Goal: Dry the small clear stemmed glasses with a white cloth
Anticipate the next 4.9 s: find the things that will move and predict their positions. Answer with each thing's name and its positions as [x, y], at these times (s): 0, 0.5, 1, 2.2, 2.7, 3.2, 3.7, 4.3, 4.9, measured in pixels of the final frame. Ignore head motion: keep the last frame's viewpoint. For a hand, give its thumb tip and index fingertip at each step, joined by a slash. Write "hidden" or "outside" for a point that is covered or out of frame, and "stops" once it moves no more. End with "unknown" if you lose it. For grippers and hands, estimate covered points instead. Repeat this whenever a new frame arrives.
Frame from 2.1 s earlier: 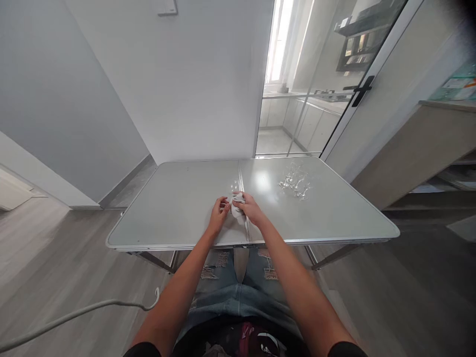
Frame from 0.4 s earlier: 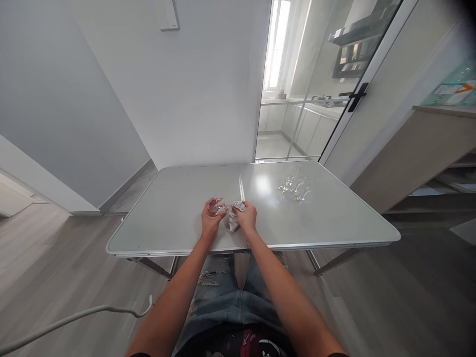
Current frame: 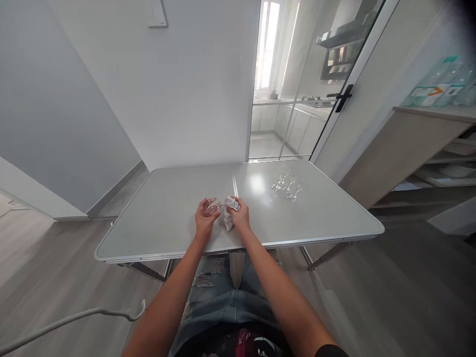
white cloth: [230, 213] [231, 215] [229, 218] [273, 212] [281, 209] [275, 216] [267, 224] [267, 224] [293, 205]
small clear stemmed glass: [215, 206] [216, 208] [214, 208] [275, 184] [279, 189] stops
left hand: [220, 213]/[210, 201] [220, 213]/[210, 201] [218, 211]/[207, 200] [223, 210]/[223, 210] [230, 217]/[219, 225] [230, 219]/[218, 225] [235, 221]/[223, 226] [234, 221]/[223, 227] [248, 210]/[247, 211]
right hand: [228, 206]/[230, 200] [229, 207]/[231, 201] [229, 208]/[232, 210] [269, 191]/[268, 193] [279, 191]/[279, 193] [280, 193]/[283, 193] [241, 220]/[242, 221] [242, 218]/[243, 220] [288, 200]/[287, 201]

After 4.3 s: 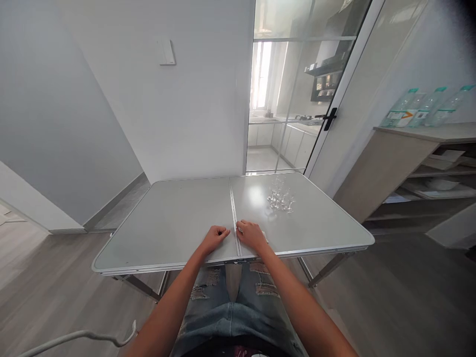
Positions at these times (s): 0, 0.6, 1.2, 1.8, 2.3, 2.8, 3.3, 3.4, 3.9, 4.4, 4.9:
white cloth: [263, 234] [287, 216] [298, 218] [295, 211] [296, 215] [229, 209] [193, 214] [193, 214] [224, 210] [258, 208] [290, 206]
small clear stemmed glass: [273, 202] [273, 202] [273, 202] [276, 196] [274, 197] [194, 195] [168, 201] stops
small clear stemmed glass: [286, 203] [286, 203] [286, 203] [286, 194] [285, 197] [221, 197] [183, 198] stops
left hand: [231, 230]/[220, 237] [244, 220]/[243, 221] [283, 210]/[276, 198] [281, 200]/[281, 199] [277, 201]/[276, 202] [202, 197]/[202, 197] [171, 205]/[172, 207] [172, 205]/[173, 207] [176, 203]/[169, 202] [265, 197]/[263, 195] [275, 193]/[276, 192]
right hand: [238, 228]/[239, 230] [282, 211]/[281, 211] [286, 202]/[290, 201] [284, 198]/[282, 198] [284, 200]/[286, 203] [221, 200]/[223, 202] [181, 204]/[183, 205] [181, 204]/[183, 204] [214, 194]/[218, 194] unknown

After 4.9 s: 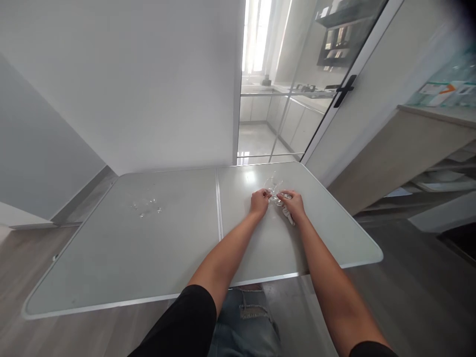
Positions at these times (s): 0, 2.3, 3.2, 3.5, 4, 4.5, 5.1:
white cloth: [288, 212] [236, 219] [174, 239] [190, 246] [204, 247] [215, 249] [212, 247]
small clear stemmed glass: [270, 190] [111, 238] stops
small clear stemmed glass: [280, 193] [131, 231] stops
small clear stemmed glass: [274, 183] [232, 190] [148, 228] [145, 230] stops
left hand: [270, 195]/[272, 194] [140, 256]/[138, 273] [137, 261]/[133, 279] [174, 250]/[176, 245] [201, 232]/[200, 233] [206, 239]/[206, 236] [201, 235]/[201, 232]
right hand: [278, 194]/[280, 194] [225, 197]/[227, 198] [154, 231]/[160, 223] [186, 231]/[186, 221] [216, 242]/[217, 239] [224, 233]/[224, 227] [223, 232]/[221, 228]

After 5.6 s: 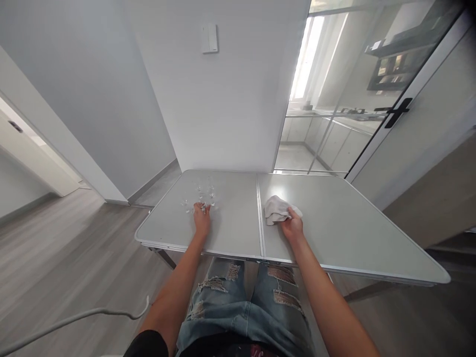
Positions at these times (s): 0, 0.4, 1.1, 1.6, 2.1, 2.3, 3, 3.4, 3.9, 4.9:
white cloth: [278, 209] [277, 210] [269, 216] [269, 214] [276, 210] [272, 208] [273, 210] [272, 206] [275, 213] [274, 210]
small clear stemmed glass: [205, 203] [243, 203] [257, 215] [253, 213] [260, 215] [262, 215] [266, 216] [263, 213] [265, 215] [267, 217]
left hand: [208, 207]/[203, 204] [243, 210]/[242, 201] [252, 220]/[255, 209] [256, 213]/[247, 206] [259, 218]/[255, 215] [262, 222]/[258, 212] [262, 225]/[261, 213] [261, 221]/[257, 209] [263, 224]/[263, 218] [263, 225]/[261, 213]
right hand: [288, 207]/[288, 205] [281, 207]/[280, 205] [266, 222]/[268, 220] [272, 213]/[271, 210] [273, 211]/[275, 209] [268, 211]/[271, 208] [272, 212]/[270, 214] [270, 205]/[267, 210] [275, 225]/[270, 220] [271, 210]/[272, 215]

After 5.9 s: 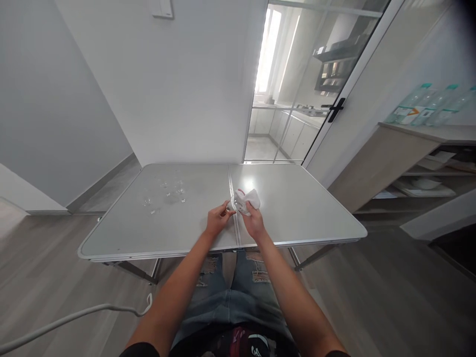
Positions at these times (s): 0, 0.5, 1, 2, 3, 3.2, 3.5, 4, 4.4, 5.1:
white cloth: [248, 200] [244, 208] [238, 203] [243, 201] [237, 194] [237, 190] [235, 195] [235, 191] [235, 196] [241, 191]
small clear stemmed glass: [238, 202] [236, 204] [236, 203] [237, 203] [231, 200] [230, 198] [230, 200] [230, 199] [228, 202] [233, 200]
left hand: [235, 212]/[231, 202] [235, 213]/[232, 220] [230, 212]/[229, 216] [234, 213]/[232, 218] [229, 210]/[229, 214] [225, 211]/[228, 214] [230, 209]/[228, 216] [230, 209]/[228, 215] [228, 209]/[227, 218] [232, 211]/[229, 207]
right hand: [248, 200]/[241, 193] [240, 218]/[237, 206] [237, 201]/[235, 194] [243, 200]/[239, 199] [235, 194]/[238, 193] [230, 192]/[236, 189] [231, 194]/[233, 192] [232, 191]/[236, 190] [231, 197]/[232, 195] [237, 190]/[239, 190]

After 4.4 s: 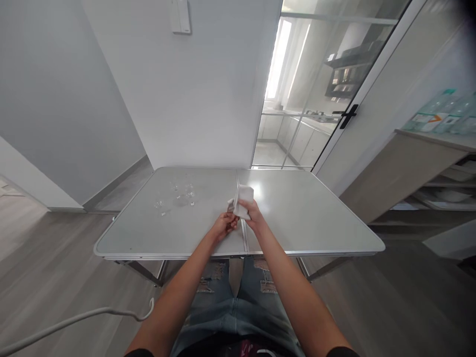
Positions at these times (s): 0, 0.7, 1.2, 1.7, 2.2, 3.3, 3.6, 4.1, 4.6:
white cloth: [243, 200] [250, 196] [247, 201] [239, 207] [238, 210] [239, 209] [240, 216] [246, 209] [236, 213]
small clear stemmed glass: [237, 206] [241, 204] [246, 203] [248, 199] stops
left hand: [236, 213]/[235, 222] [240, 216]/[237, 211] [239, 215]/[239, 211] [228, 208]/[234, 212] [236, 215]/[233, 206] [236, 213]/[234, 205] [233, 212]/[235, 215] [237, 213]/[236, 209] unknown
right hand: [240, 201]/[240, 199] [246, 194]/[248, 194] [239, 200]/[241, 202] [239, 211]/[236, 208] [235, 208]/[237, 204] [236, 207]/[236, 203] [236, 210]/[237, 205] [248, 202]/[252, 196] [233, 213]/[234, 208]

